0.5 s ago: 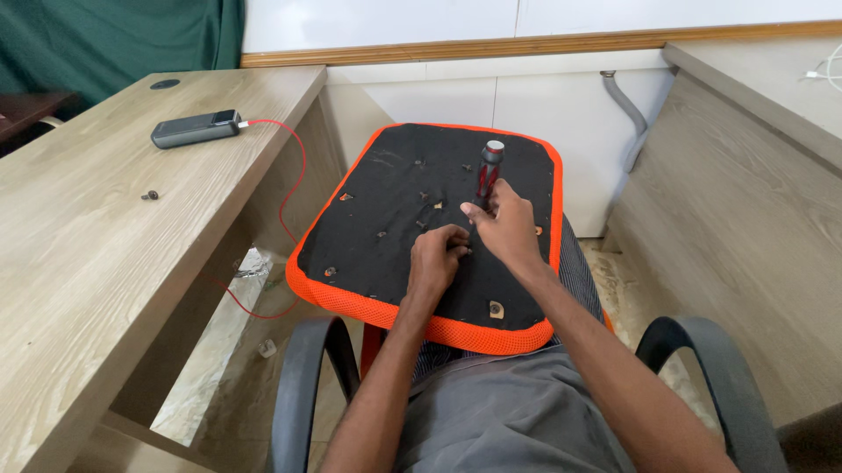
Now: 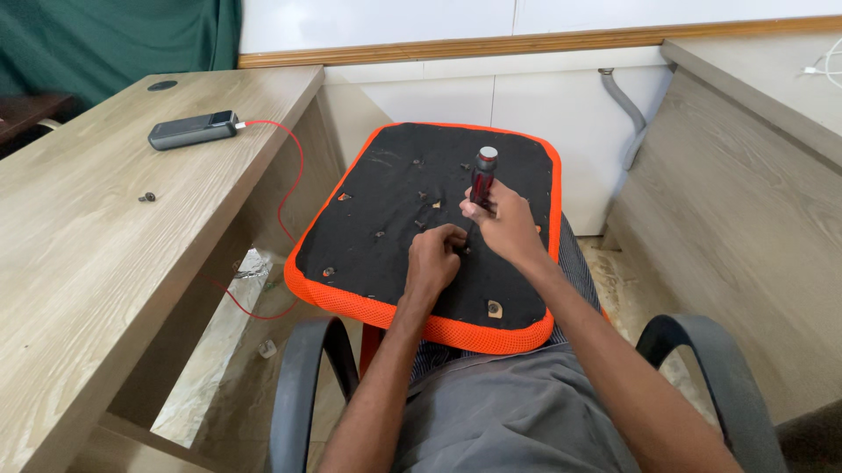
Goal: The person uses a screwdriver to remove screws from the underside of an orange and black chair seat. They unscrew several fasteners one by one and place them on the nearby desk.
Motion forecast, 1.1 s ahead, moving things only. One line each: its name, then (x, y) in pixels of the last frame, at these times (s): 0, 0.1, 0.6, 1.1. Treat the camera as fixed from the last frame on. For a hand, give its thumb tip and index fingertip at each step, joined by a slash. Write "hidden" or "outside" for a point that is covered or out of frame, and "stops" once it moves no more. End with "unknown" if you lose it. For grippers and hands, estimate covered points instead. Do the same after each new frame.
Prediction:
left hand: (446, 250)/(462, 231) (445, 253)/(463, 231) (467, 245)/(464, 235) (468, 242)/(466, 235)

